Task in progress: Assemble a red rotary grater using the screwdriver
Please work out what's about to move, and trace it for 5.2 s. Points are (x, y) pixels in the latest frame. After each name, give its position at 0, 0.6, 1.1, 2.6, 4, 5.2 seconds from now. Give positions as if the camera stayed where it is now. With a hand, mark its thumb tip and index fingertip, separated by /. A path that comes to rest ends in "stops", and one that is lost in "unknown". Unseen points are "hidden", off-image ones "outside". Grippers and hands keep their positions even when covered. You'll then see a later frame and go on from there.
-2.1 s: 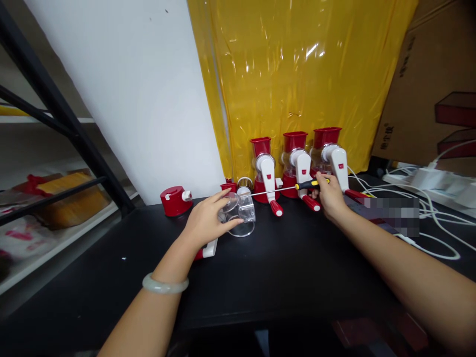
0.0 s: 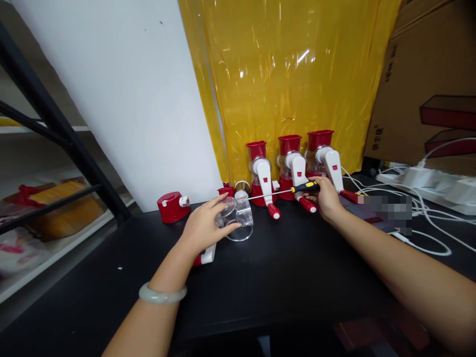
right hand: (313, 178)/(310, 179) (319, 177)/(312, 180) (317, 171)/(311, 181) (317, 180)/(311, 180) (316, 178)/(310, 180) (320, 173)/(322, 176)

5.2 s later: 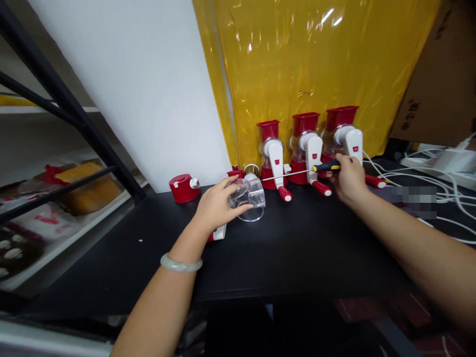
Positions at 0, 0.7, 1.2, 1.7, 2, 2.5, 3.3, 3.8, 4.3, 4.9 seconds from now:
black and yellow screwdriver: (311, 170) (289, 190) (285, 194) (318, 169) (318, 169) (320, 168) (317, 170) (326, 163) (328, 166) (325, 167)
left hand: (251, 206)/(243, 190) (250, 202)/(236, 179) (248, 194)/(238, 180) (255, 202)/(247, 198) (251, 197)/(249, 197) (250, 197)/(249, 196) (249, 197)/(249, 198) (251, 200)/(243, 174) (248, 198)/(242, 179) (249, 196)/(241, 178)
right hand: (337, 155)/(340, 158) (303, 175)/(314, 169) (297, 183)/(308, 176) (346, 146)/(354, 149) (346, 148)/(356, 148) (347, 147)/(356, 148) (346, 149)/(357, 148) (360, 145)/(368, 146) (355, 148)/(359, 151) (353, 152)/(355, 153)

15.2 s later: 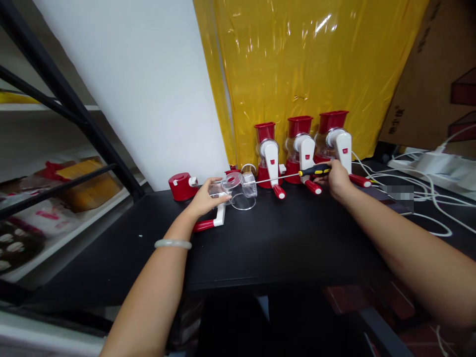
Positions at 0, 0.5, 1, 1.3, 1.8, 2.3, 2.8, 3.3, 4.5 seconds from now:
left hand: (230, 197)/(222, 181) (230, 198)/(222, 181) (230, 197)/(222, 181) (230, 198)/(222, 181) (231, 197)/(222, 181) (230, 198)/(222, 181) (230, 198)/(223, 181) (230, 198)/(222, 181) (230, 195)/(213, 175)

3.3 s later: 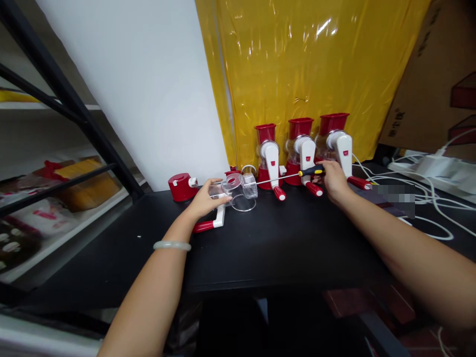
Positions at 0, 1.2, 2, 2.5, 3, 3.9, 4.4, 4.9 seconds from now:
left hand: (230, 199)/(223, 182) (230, 196)/(213, 175) (231, 194)/(229, 193) (232, 196)/(229, 188) (232, 197)/(226, 201) (233, 197)/(226, 200) (231, 196)/(231, 195) (231, 197)/(231, 195)

